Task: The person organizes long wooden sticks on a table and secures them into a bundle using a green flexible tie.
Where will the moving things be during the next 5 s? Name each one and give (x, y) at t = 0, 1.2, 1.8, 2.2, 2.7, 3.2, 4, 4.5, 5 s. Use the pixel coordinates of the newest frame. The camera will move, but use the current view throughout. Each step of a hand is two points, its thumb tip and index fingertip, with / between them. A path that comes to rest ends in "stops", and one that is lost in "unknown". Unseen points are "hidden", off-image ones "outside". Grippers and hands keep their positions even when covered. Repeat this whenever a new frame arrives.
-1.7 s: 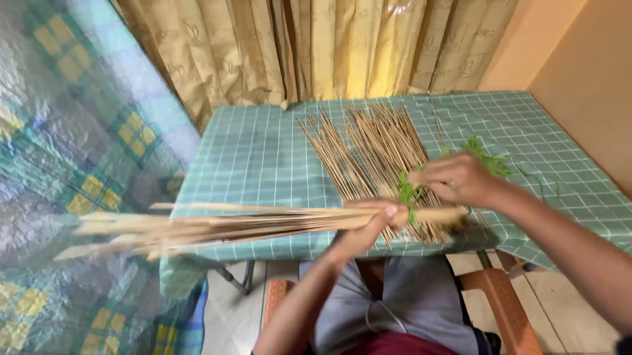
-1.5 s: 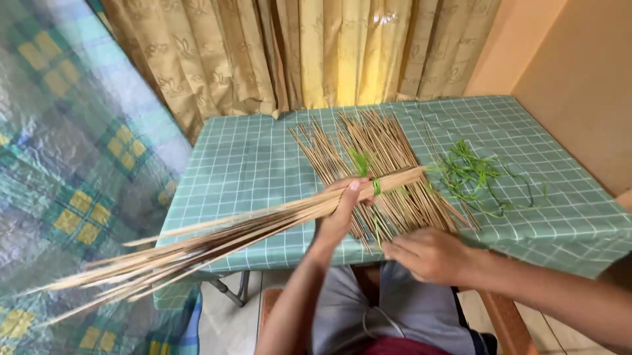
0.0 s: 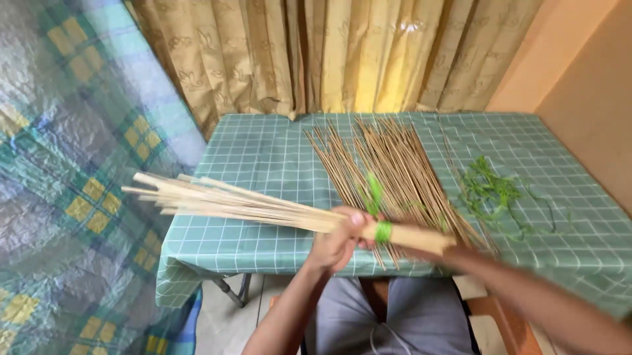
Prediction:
bundle of long wooden sticks: (286, 214) (239, 252) (273, 213) (280, 211) (302, 223) (266, 228) (256, 222) (256, 232) (288, 217)
green flexible tie: (382, 229) (392, 246) (384, 213) (384, 230) (388, 242) (377, 220) (375, 235) (374, 232) (365, 222)
left hand: (354, 211)/(363, 210) (376, 252)/(380, 252) (370, 210)/(374, 207) (373, 222)/(373, 217) (376, 229)/(370, 223) (365, 207)/(353, 201) (366, 223)/(359, 220) (368, 224)/(367, 220) (357, 212)/(351, 200)
right hand: (381, 268)/(375, 265) (406, 229)/(414, 238) (395, 214)/(395, 212) (390, 219)/(394, 211) (400, 250)/(396, 239) (382, 228)/(387, 229) (384, 231)/(385, 230) (383, 236)/(382, 227) (393, 242)/(392, 239)

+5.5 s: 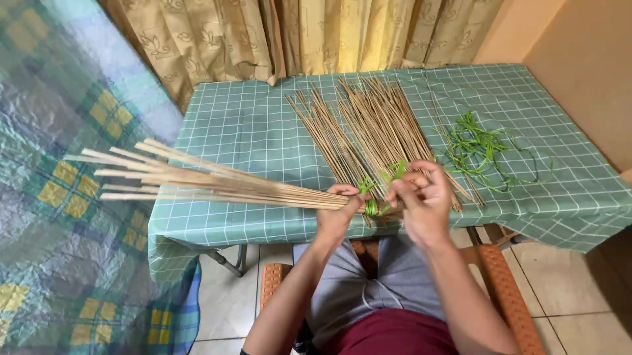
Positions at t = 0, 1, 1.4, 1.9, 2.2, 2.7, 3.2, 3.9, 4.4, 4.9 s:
bundle of long wooden sticks: (252, 189) (277, 179) (278, 178) (261, 185) (255, 184) (250, 188) (247, 189) (244, 198) (238, 209) (235, 241)
green flexible tie: (372, 204) (373, 217) (367, 223) (362, 209) (366, 213) (367, 210) (368, 215) (373, 218) (363, 212) (359, 207)
left hand: (368, 197)/(358, 192) (370, 209)/(361, 199) (371, 211)/(363, 191) (357, 201)/(355, 194) (363, 208)/(356, 200) (367, 203)/(357, 197) (352, 212)/(349, 206) (370, 214)/(370, 205) (367, 210)/(364, 202) (365, 202)/(359, 199)
right hand: (392, 183)/(404, 170) (368, 192)/(364, 167) (357, 194)/(345, 173) (361, 210)/(361, 187) (360, 206)/(357, 193) (362, 214)/(361, 192) (366, 204)/(367, 196) (376, 205)/(373, 200) (377, 206)/(367, 207) (373, 207)/(368, 206)

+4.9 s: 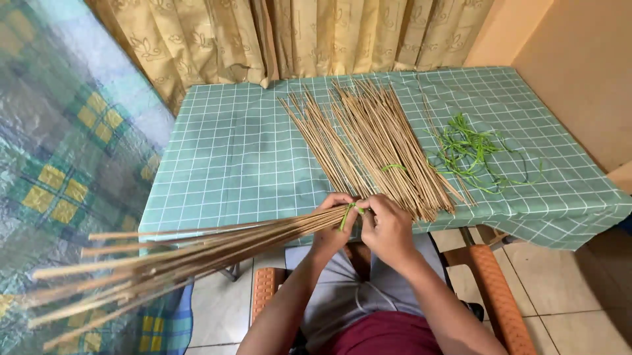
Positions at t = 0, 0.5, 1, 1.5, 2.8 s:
bundle of long wooden sticks: (227, 247) (237, 198) (237, 196) (254, 186) (227, 196)
green flexible tie: (352, 210) (364, 218) (361, 223) (366, 222) (359, 213)
left hand: (358, 205)/(352, 202) (371, 213)/(362, 201) (352, 215)/(357, 208) (367, 218)/(357, 197) (360, 214)/(358, 207)

